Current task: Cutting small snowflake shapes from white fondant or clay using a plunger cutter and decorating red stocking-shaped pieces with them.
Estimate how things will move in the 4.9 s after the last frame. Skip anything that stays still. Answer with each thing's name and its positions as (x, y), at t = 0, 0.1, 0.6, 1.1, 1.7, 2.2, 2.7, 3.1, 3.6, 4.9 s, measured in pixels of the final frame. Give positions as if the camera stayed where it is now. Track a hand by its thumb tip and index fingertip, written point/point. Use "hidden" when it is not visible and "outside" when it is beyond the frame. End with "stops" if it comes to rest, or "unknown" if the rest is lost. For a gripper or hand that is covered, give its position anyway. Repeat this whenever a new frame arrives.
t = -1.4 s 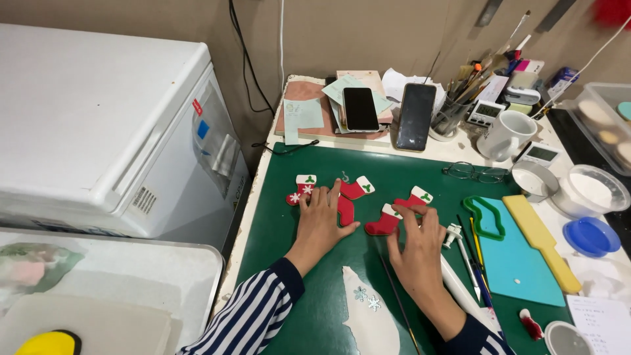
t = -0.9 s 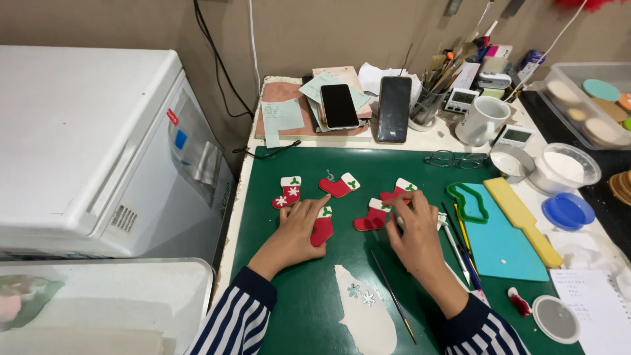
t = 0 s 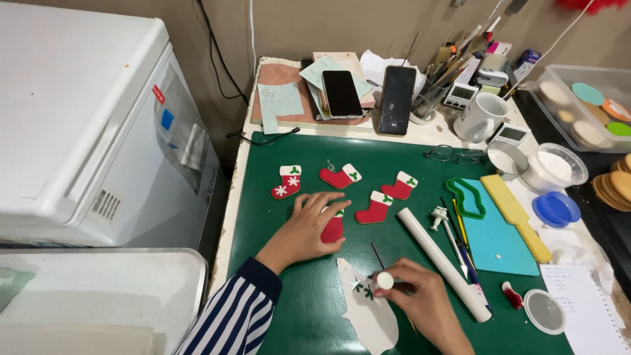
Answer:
white snowflake plunger cutter: (384, 282) (369, 294) (362, 303) (362, 304) (361, 305) (361, 305) (362, 303) (363, 302) (387, 282) (389, 276)
left hand: (344, 239)/(350, 205) (343, 236)/(350, 208) (375, 298)/(393, 266) (371, 300)/(392, 283) (367, 301)/(389, 284) (367, 301)/(389, 278) (367, 265)/(377, 261) (368, 263)/(377, 265) (366, 259)/(377, 250) (391, 284)/(395, 265)
right hand: (375, 290)/(372, 280) (359, 303)/(358, 291) (353, 308)/(349, 304) (357, 302)/(352, 307) (358, 302)/(351, 308) (358, 302)/(354, 309) (361, 307)/(350, 308) (360, 306)/(352, 306) (379, 283)/(379, 281) (392, 277)/(379, 260)

